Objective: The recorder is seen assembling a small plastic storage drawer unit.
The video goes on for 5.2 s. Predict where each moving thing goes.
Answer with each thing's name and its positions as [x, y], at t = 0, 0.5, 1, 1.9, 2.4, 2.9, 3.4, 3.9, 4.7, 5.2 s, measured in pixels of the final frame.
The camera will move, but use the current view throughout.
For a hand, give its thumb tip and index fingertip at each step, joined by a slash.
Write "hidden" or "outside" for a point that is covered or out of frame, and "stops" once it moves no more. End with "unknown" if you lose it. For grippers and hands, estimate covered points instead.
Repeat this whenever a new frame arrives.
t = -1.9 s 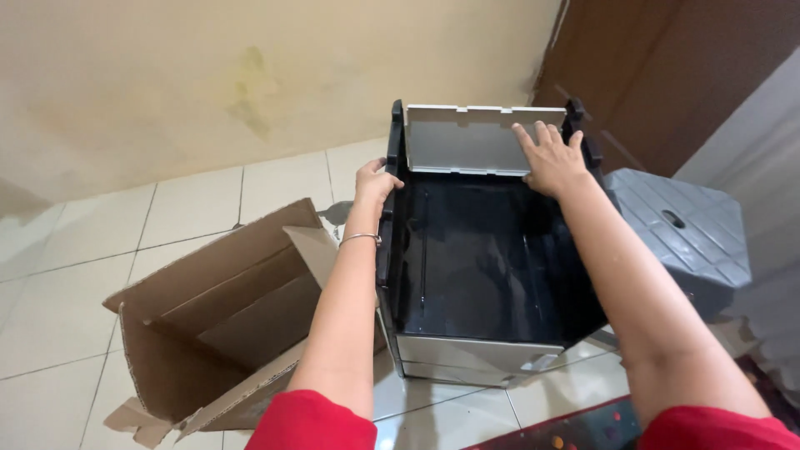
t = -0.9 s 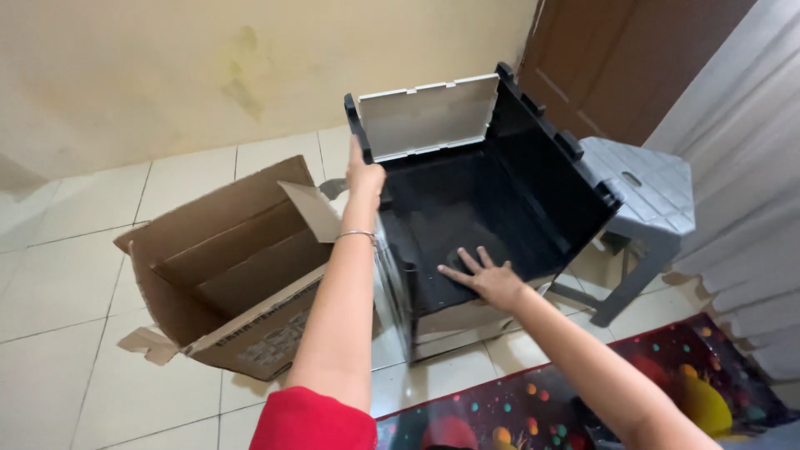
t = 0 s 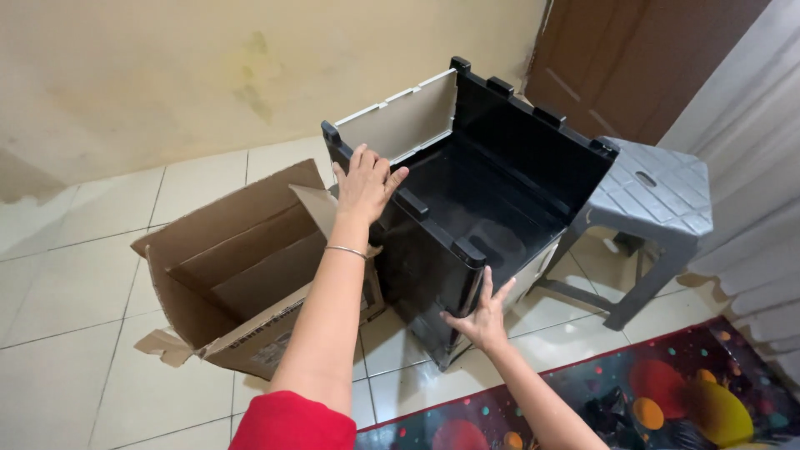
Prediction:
black plastic drawer unit: [462, 222] [474, 213] [486, 216] [497, 203] [507, 216] [497, 228] [504, 237] [517, 228] [513, 233] [506, 243]
white tabbed back panel: [400, 121] [398, 126] [398, 136] [414, 117] [417, 131] [425, 200] [463, 223] [493, 223] [507, 226] [505, 232]
left hand: [409, 172]/[387, 176] [450, 178]/[419, 184] [501, 206]/[471, 190] [411, 176]/[401, 169] [423, 203]/[412, 216] [514, 261]/[458, 260] [576, 299]/[508, 279] [465, 229]/[419, 228] [415, 217]/[407, 213] [411, 240]/[398, 228]
right hand: [442, 317]/[493, 262] [498, 300]/[526, 235] [563, 279]/[562, 266] [527, 252]/[605, 251] [534, 248]/[618, 240] [551, 253]/[605, 215] [583, 264]/[600, 226] [529, 307]/[594, 259] [550, 297]/[569, 273] [577, 269]/[662, 245]

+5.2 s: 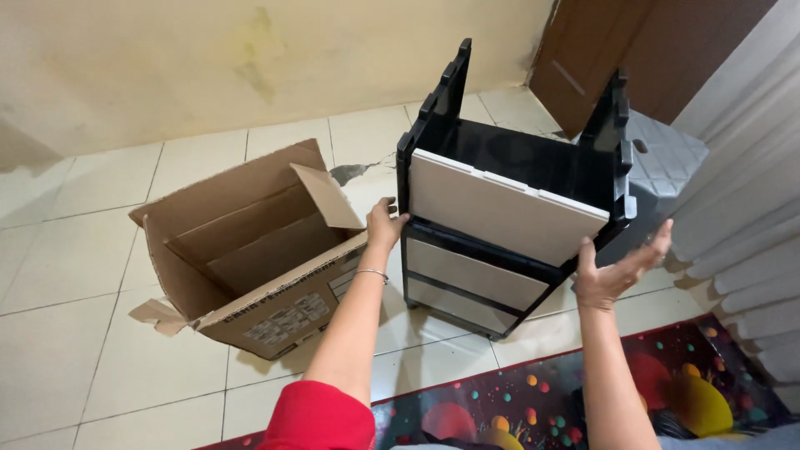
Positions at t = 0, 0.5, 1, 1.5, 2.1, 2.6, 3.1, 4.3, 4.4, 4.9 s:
white tabbed back panel: [500, 209] [500, 202] [508, 188] [503, 193] [498, 197] [497, 201] [494, 207] [487, 209] stops
left hand: [408, 213]/[395, 201] [406, 216]/[396, 203] [405, 218]/[395, 205] [404, 219]/[395, 202] [403, 219]/[394, 201] [400, 219]/[392, 198] [396, 198]/[395, 175] [577, 227]/[571, 205] [572, 211]/[571, 208] [563, 218]/[543, 155]
right hand: [567, 242]/[649, 219] [499, 195]/[493, 157] [506, 177]/[502, 138] [497, 181]/[488, 142] [500, 187]/[484, 151] [494, 192]/[481, 159] [493, 197]/[481, 166] [591, 205]/[606, 182] [586, 212]/[606, 184] [577, 211]/[604, 182]

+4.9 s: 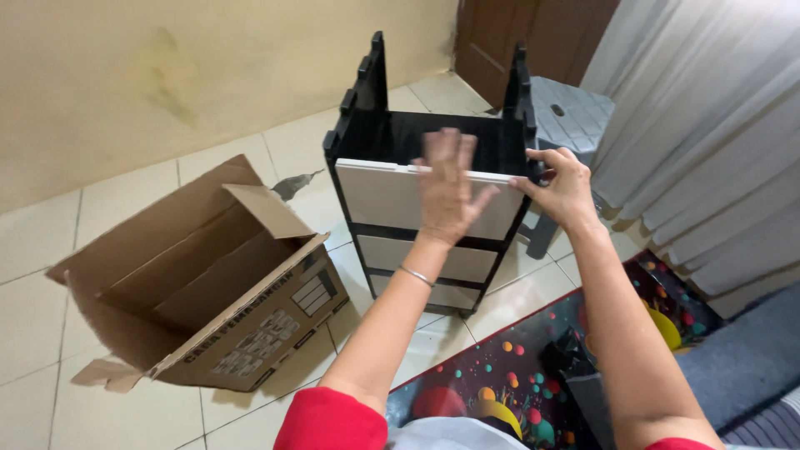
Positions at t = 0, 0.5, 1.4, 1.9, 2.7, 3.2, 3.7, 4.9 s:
black plastic drawer unit: [431, 206] [427, 204] [430, 208] [429, 201] [430, 209] [430, 217] [424, 215] [399, 201]
white tabbed back panel: [428, 200] [427, 201] [428, 204] [426, 201] [425, 203] [425, 207] [422, 206] [348, 199]
left hand: [499, 192]/[465, 134] [358, 149]/[325, 153] [355, 155]/[326, 161] [310, 150]/[318, 152] [349, 157]/[324, 182] [407, 190]/[406, 210] [394, 209]/[387, 241] [438, 260]/[372, 237]
right hand: [510, 183]/[528, 150] [525, 151]/[566, 134] [562, 160]/[526, 149] [518, 142]/[537, 119] [481, 178]/[500, 159] [463, 200]/[495, 197] [515, 171]/[501, 167] [463, 201]/[451, 157]

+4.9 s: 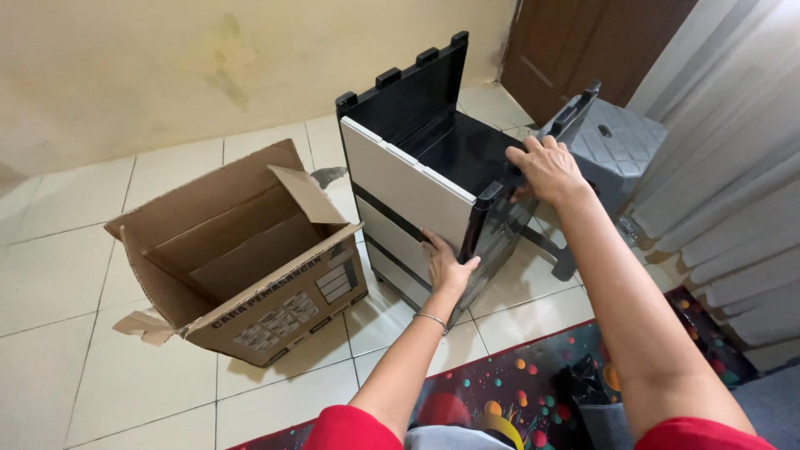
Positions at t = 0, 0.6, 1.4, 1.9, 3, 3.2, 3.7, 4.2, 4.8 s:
black plastic drawer unit: [450, 194] [432, 182] [430, 165] [434, 160] [443, 185] [441, 187] [427, 180] [431, 170] [444, 182]
white tabbed back panel: [402, 185] [364, 163] [337, 102] [342, 89] [382, 86] [387, 82] [375, 78] [381, 62] [424, 67]
left hand: [479, 257]/[418, 226] [420, 247]/[373, 207] [405, 185]/[341, 189] [415, 175]/[347, 171] [432, 184]/[384, 190] [400, 186]/[373, 188] [476, 233]/[393, 195] [433, 231]/[386, 194] [404, 234]/[372, 185]
right hand: [516, 201]/[510, 157] [454, 194]/[461, 146] [532, 126]/[588, 77] [519, 176]/[527, 149] [491, 248]/[510, 234] [454, 255]/[473, 242] [466, 228]/[466, 209] [518, 170]/[540, 149] [531, 199]/[547, 191]

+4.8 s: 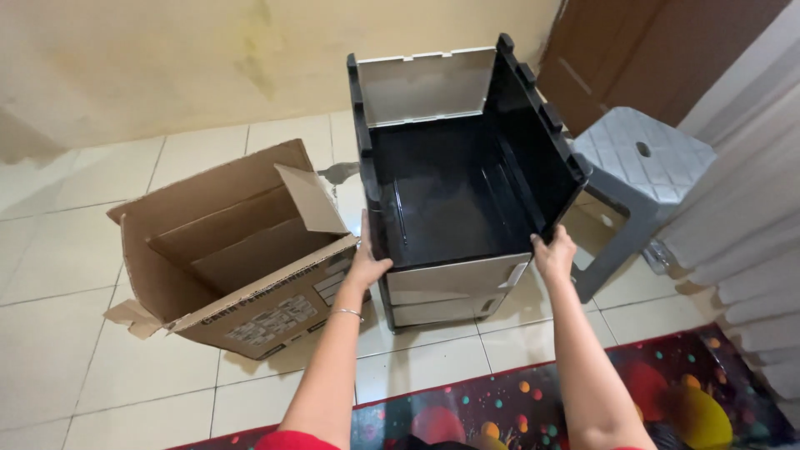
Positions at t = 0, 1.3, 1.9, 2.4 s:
black plastic drawer unit: [450, 200] [443, 215] stops
white tabbed back panel: [425, 87] [485, 110] hidden hidden
left hand: [390, 261]/[360, 208] [593, 331]/[583, 312] outside outside
right hand: [534, 235]/[553, 227] [585, 337]/[617, 325] outside outside

